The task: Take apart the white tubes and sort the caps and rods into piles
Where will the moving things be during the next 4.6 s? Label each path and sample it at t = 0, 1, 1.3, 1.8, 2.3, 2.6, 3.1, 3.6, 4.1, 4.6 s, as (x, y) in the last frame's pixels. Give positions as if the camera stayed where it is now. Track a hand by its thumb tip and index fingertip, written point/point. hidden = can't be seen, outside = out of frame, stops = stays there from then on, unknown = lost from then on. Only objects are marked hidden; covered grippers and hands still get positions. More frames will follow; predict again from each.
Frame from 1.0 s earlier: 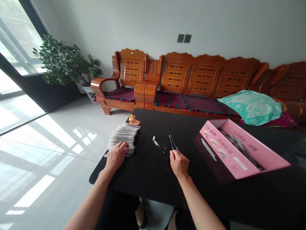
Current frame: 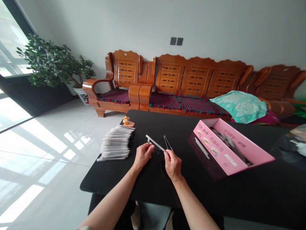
white translucent tube: (156, 143) (150, 144) (150, 144) (151, 144) (150, 144) (150, 144) (150, 145) (146, 144) (149, 144) (142, 141)
left hand: (154, 146)/(155, 148) (152, 143)/(153, 146) (153, 143)/(153, 146) (153, 143)/(153, 146) (153, 143)/(152, 146) (152, 143)/(153, 146) (152, 143)/(153, 146) (149, 141)/(149, 144) (151, 142)/(152, 146) (145, 140)/(146, 142)
right hand: (166, 153)/(164, 152) (161, 155)/(159, 156) (160, 155)/(160, 155) (160, 155)/(160, 156) (160, 155)/(160, 155) (160, 155)/(160, 155) (160, 156)/(160, 156) (163, 155)/(163, 157) (162, 155)/(160, 154) (164, 155)/(162, 158)

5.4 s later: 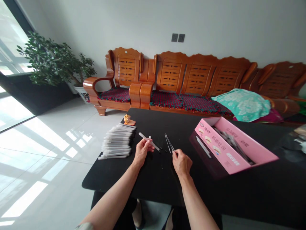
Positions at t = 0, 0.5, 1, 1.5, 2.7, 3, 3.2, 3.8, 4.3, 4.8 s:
white translucent tube: (149, 142) (155, 149) (157, 156) (157, 157) (201, 146) (203, 151) stops
left hand: (151, 140)/(152, 141) (152, 142)/(155, 141) (153, 143)/(156, 146) (152, 142)/(155, 145) (154, 149)/(155, 150) (153, 148)/(155, 148) (151, 148)/(153, 149) (122, 152)/(125, 149) (124, 154)/(125, 155) (125, 161)/(127, 161)
right hand: (175, 151)/(175, 153) (159, 154)/(156, 158) (157, 153)/(155, 160) (157, 153)/(153, 159) (197, 147)/(195, 146) (176, 147)/(175, 147) (174, 149)/(173, 148) stops

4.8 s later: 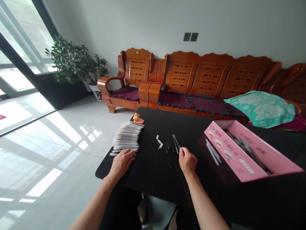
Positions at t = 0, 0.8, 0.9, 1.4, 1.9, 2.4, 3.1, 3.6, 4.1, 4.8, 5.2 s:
white translucent tube: (124, 151) (135, 149) (145, 145) (162, 144) (159, 142) (159, 142) (159, 142) (159, 142) (158, 142) (153, 140) (158, 141)
left hand: (134, 157)/(136, 157) (148, 151)/(150, 151) (154, 150)/(157, 150) (162, 144)/(161, 143) (161, 141)/(163, 143) (161, 141)/(162, 144) (161, 141)/(162, 144) (161, 141)/(162, 144) (161, 141)/(162, 144) (156, 138)/(157, 141) (160, 140)/(161, 143)
right hand: (182, 149)/(181, 150) (175, 150)/(173, 152) (171, 151)/(169, 155) (172, 150)/(169, 154) (169, 153)/(167, 154) (169, 153)/(167, 154) (168, 152)/(167, 153) (168, 152)/(167, 153) (167, 152)/(167, 152) (172, 153)/(172, 155) (170, 152)/(168, 150)

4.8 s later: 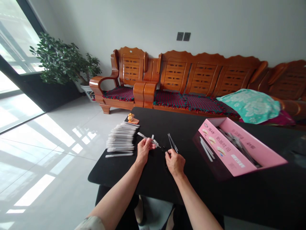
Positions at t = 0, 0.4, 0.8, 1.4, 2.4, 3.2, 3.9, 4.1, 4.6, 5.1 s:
white translucent tube: (148, 140) (153, 141) (142, 138) (157, 143) (160, 153) (159, 153) (161, 155) (163, 155) (199, 153) (200, 152)
thin rod: hidden hidden (172, 149) (171, 144) (164, 145) stops
left hand: (151, 138)/(152, 141) (155, 140)/(156, 142) (143, 136)/(145, 136) (158, 143)/(159, 143) (157, 143)/(160, 147) (155, 141)/(158, 145) (156, 142)/(159, 146) (152, 139)/(155, 143) (155, 145)/(154, 145) (155, 146)/(153, 144)
right hand: (167, 152)/(168, 154) (165, 152)/(164, 149) (175, 151)/(173, 151) (175, 150)/(175, 150) (161, 152)/(160, 160) (160, 151)/(156, 156) (161, 151)/(156, 158) (162, 155)/(161, 161) (198, 152)/(198, 153) (198, 149)/(196, 147)

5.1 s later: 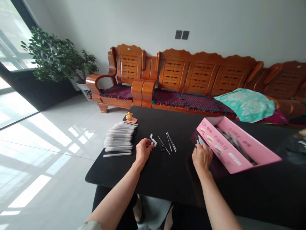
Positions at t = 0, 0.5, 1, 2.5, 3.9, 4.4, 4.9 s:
white translucent tube: (117, 155) (117, 155) (115, 160) (151, 143) stops
left hand: (153, 145)/(152, 143) (141, 151)/(143, 149) (121, 159)/(123, 158) (153, 141)/(155, 144) stops
right hand: (196, 147)/(195, 145) (167, 151)/(166, 152) (167, 152)/(166, 152) (162, 155)/(160, 157) (161, 154)/(160, 154) stops

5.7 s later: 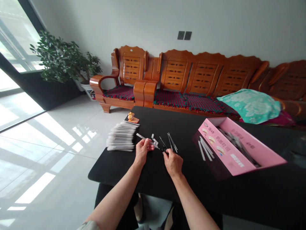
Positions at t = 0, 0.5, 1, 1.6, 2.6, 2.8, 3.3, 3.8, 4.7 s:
white translucent tube: (146, 141) (146, 139) (143, 139) (159, 150) (157, 158) (160, 155) (177, 154) (207, 150) (207, 154)
thin rod: hidden (162, 153) (171, 143) (167, 144) stops
left hand: (149, 139)/(151, 142) (150, 139)/(152, 141) (144, 137)/(146, 138) (157, 144)/(159, 143) (154, 143)/(157, 146) (155, 142)/(157, 145) (155, 142)/(156, 142) (157, 148)/(156, 145) (140, 149)/(142, 145)
right hand: (165, 151)/(166, 152) (164, 154)/(162, 156) (178, 152)/(177, 155) (161, 154)/(159, 157) (158, 152)/(152, 159) (159, 153)/(157, 159) (178, 152)/(175, 153) (206, 149)/(205, 150) (171, 149)/(171, 150)

